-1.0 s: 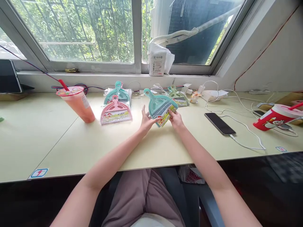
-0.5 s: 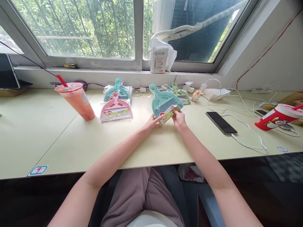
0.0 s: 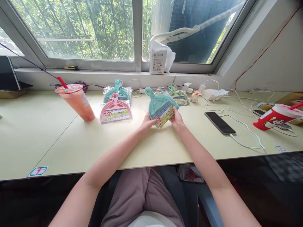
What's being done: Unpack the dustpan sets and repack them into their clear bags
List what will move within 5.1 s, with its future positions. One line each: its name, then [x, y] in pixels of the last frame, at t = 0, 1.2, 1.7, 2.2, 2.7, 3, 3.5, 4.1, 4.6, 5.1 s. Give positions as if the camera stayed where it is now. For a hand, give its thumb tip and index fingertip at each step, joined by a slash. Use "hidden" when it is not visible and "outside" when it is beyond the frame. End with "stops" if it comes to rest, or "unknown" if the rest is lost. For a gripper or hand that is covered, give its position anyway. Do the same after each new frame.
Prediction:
teal dustpan set in clear bag: [161, 107] [160, 106] [161, 106] [159, 106] [159, 106] [158, 106] [154, 109] [154, 111] [155, 111] [155, 107]
left hand: [162, 119]/[157, 111] [156, 112]/[155, 110] [158, 114]/[158, 113] [159, 118]/[158, 114] [158, 118]/[156, 115] [155, 117]/[153, 114] [145, 114]/[145, 111] [147, 117]/[148, 116] [150, 118]/[149, 117] [152, 121]/[152, 114]
right hand: [173, 107]/[171, 109] [166, 112]/[169, 108] [166, 111]/[170, 108] [166, 113]/[168, 110] [165, 112]/[167, 110] [170, 108]/[168, 110] [166, 114]/[165, 107] [167, 111]/[166, 110] [166, 111]/[165, 113] [168, 108]/[167, 109]

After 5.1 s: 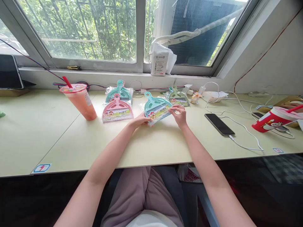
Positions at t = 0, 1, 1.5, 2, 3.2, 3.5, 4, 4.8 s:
left hand: [154, 121]/[154, 114] [155, 122]/[155, 110] [156, 123]/[154, 110] [156, 114]/[151, 106] [151, 109]/[148, 110] [151, 108]/[150, 108] [150, 107]/[150, 111] [154, 111]/[149, 110]
right hand: [169, 109]/[168, 110] [168, 110]/[172, 103] [168, 111]/[168, 111] [169, 111]/[169, 111] [169, 108]/[172, 109] [168, 108]/[171, 110] [169, 107]/[169, 110] [168, 107]/[168, 109]

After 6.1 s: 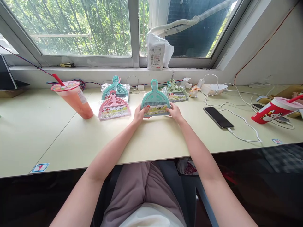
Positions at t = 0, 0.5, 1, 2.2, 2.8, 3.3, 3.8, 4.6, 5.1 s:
teal dustpan set in clear bag: [155, 102] [155, 103] [156, 102] [157, 103] [156, 103] [156, 101] [178, 96] stops
left hand: [149, 105]/[147, 106] [151, 106]/[150, 108] [149, 109]/[147, 106] [152, 113]/[147, 105] [151, 112]/[146, 104] [152, 108]/[145, 106] [141, 102]/[142, 104] [145, 108]/[147, 110] [143, 106]/[145, 107]
right hand: [165, 109]/[165, 106] [166, 109]/[165, 106] [166, 109]/[166, 106] [158, 108]/[170, 97] [160, 108]/[171, 95] [160, 108]/[160, 110] [181, 104]/[182, 105] unknown

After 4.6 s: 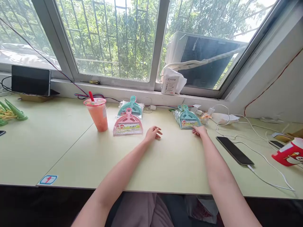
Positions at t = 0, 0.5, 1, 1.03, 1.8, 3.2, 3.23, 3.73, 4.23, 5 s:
pink dustpan: [128, 124] [128, 124] [126, 124] [128, 125] [158, 124] [168, 121] [168, 121] [165, 123] [157, 124] [164, 133]
pink hand brush with white bristles: [128, 121] [128, 121] [128, 122] [128, 123] [158, 121] [166, 120] [166, 119] [164, 121] [156, 123] [167, 129]
colorful paper label card: [128, 128] [128, 128] [126, 129] [127, 130] [161, 130] [175, 128] [175, 128] [173, 130] [170, 136] [177, 145]
clear plastic bag: [128, 125] [128, 125] [126, 126] [128, 127] [160, 126] [130, 110] [130, 110] [135, 115] stops
left hand: [158, 129]/[160, 130] [157, 126]/[159, 128] [142, 118]/[145, 118] [142, 118]/[145, 118] [156, 123]/[157, 123] [130, 113]/[132, 113] [132, 113]/[134, 114] [130, 112]/[142, 113] [150, 120]/[150, 120] [168, 126]/[167, 122]

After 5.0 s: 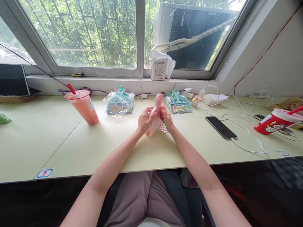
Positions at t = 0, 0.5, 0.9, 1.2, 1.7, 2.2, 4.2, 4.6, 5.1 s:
pink dustpan: [154, 120] [154, 120] [142, 108] [141, 127] [139, 127] [136, 115] [154, 132] [151, 126] [144, 115]
pink hand brush with white bristles: [157, 115] [156, 115] [176, 107] [168, 128] [164, 125] [165, 128] [155, 129] [151, 124] [143, 113]
left hand: [155, 112]/[155, 108] [154, 112]/[155, 108] [131, 102]/[132, 108] [140, 117]/[137, 120] [140, 117]/[138, 119] [129, 107]/[131, 107] [156, 121]/[152, 125] [150, 119]/[150, 116] [143, 114]/[141, 111]
right hand: [161, 108]/[157, 112] [157, 112]/[157, 113] [176, 103]/[173, 107] [165, 122]/[169, 124] [166, 120]/[165, 120] [167, 123]/[164, 121] [154, 120]/[154, 120] [162, 117]/[160, 116] [163, 122]/[162, 118]

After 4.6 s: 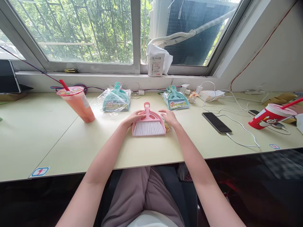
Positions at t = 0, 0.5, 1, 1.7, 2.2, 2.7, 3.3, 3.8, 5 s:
pink dustpan: [148, 123] [141, 111] [142, 112] [142, 113] [149, 115] [147, 117] [145, 116] stops
pink hand brush with white bristles: [148, 120] [140, 110] [141, 111] [141, 112] [148, 113] [146, 115] [143, 114] stops
colorful paper label card: [168, 127] [165, 124] [164, 124] [153, 118] [153, 120] [151, 120] [147, 120] stops
left hand: [147, 116]/[147, 113] [140, 111]/[138, 107] [140, 112]/[138, 107] [142, 112]/[141, 107] [148, 119]/[148, 110] [146, 112]/[141, 109] [174, 114]/[174, 106] [170, 104]/[171, 105] [174, 107]/[178, 107]
right hand: [159, 114]/[157, 112] [160, 118]/[159, 115] [158, 118]/[157, 116] [153, 113]/[154, 113] [155, 115]/[157, 113] [168, 107]/[168, 103] [182, 106]/[181, 106] [184, 104]/[186, 99] [185, 103]/[188, 98]

